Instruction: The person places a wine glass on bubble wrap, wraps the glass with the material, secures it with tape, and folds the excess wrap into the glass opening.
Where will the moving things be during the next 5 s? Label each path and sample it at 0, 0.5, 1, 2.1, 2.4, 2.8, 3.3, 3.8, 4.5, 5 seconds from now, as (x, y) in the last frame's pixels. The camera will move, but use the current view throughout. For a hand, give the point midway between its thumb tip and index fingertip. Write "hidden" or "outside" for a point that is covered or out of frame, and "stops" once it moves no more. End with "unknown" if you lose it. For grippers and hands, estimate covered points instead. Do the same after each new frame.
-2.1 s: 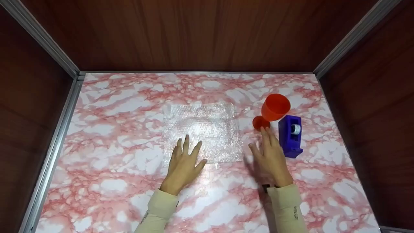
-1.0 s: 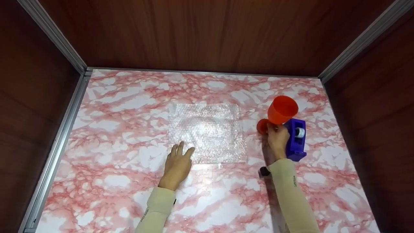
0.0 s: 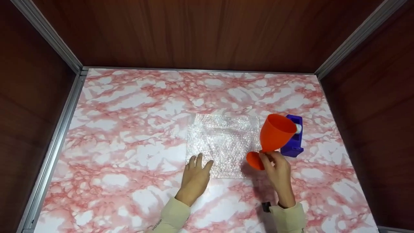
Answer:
orange plastic wine glass: (274, 138) (234, 134) (201, 139) (198, 142) (199, 142) (201, 142) (203, 142) (205, 142) (207, 142) (210, 142)
left hand: (213, 164) (210, 167) (188, 159) (195, 133) (196, 131) (198, 131) (202, 131) (204, 131) (200, 130) (204, 131)
right hand: (265, 152) (233, 151) (203, 156) (200, 159) (200, 159) (206, 152) (215, 139) (216, 139) (218, 142) (219, 143)

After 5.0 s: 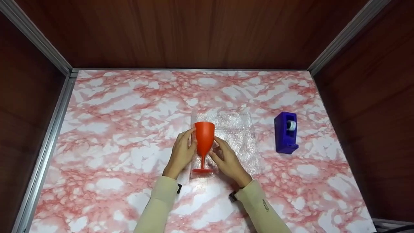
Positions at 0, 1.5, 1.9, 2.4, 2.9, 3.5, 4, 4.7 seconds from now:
left hand: (199, 131) (204, 131) (207, 133) (207, 133) (208, 132) (212, 133) (215, 133) (208, 131)

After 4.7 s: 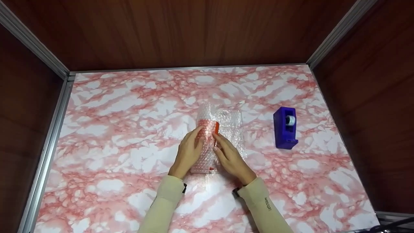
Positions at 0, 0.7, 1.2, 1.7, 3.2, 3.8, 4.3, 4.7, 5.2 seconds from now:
orange plastic wine glass: (208, 139) (210, 138) (209, 139) (210, 138) (210, 138) (211, 138) (213, 138) (215, 138) (217, 138)
left hand: (206, 130) (213, 130) (206, 129) (206, 130) (215, 133) (217, 135) (216, 134) (218, 135) (223, 135)
right hand: (217, 138) (221, 137) (219, 138) (220, 139) (222, 137) (225, 136) (226, 136) (228, 137) (231, 136)

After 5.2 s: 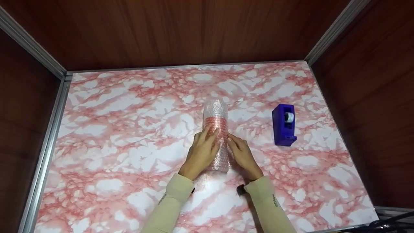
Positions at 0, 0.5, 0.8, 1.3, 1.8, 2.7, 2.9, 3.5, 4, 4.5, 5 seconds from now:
clear bubble wrap sheet: (216, 135) (217, 136) (218, 135) (218, 137) (219, 142) stops
left hand: (222, 133) (225, 133) (221, 133) (216, 134) (214, 140) (218, 133) (220, 134) stops
right hand: (230, 133) (232, 133) (235, 132) (235, 133) (228, 136) (222, 138) (220, 138) (232, 135) (290, 126) (296, 131) (298, 131)

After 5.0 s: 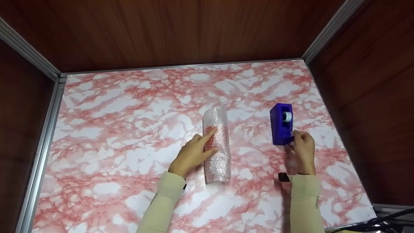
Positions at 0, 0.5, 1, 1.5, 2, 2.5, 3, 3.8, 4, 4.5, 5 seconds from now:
blue tape dispenser: (282, 124) (274, 126) (269, 129) stops
piece of clear tape: hidden hidden hidden (290, 138) (290, 141) (287, 143) (285, 147) (275, 142) (249, 136) (220, 132) hidden
right hand: (296, 131) (295, 133) (292, 134) (294, 135) (295, 139) (291, 139) (289, 143) (280, 139) (254, 135) (223, 131) (220, 132)

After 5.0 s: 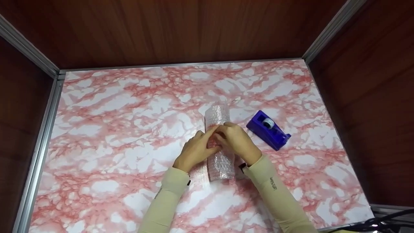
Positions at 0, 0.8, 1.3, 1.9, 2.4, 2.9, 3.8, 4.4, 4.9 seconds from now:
orange plastic wine glass: (218, 140) (218, 140) (217, 141) (221, 126) (223, 129) stops
clear bubble wrap sheet: (219, 142) (219, 141) (218, 142) (222, 126) (225, 128) (227, 129) (223, 132) stops
left hand: (222, 134) (223, 134) (210, 129) (215, 124) (215, 130) (217, 130) (220, 133) (220, 135) (221, 137)
right hand: (219, 131) (227, 122) (222, 127) (228, 123) (227, 132) (234, 131) (239, 130) (235, 131) (235, 132)

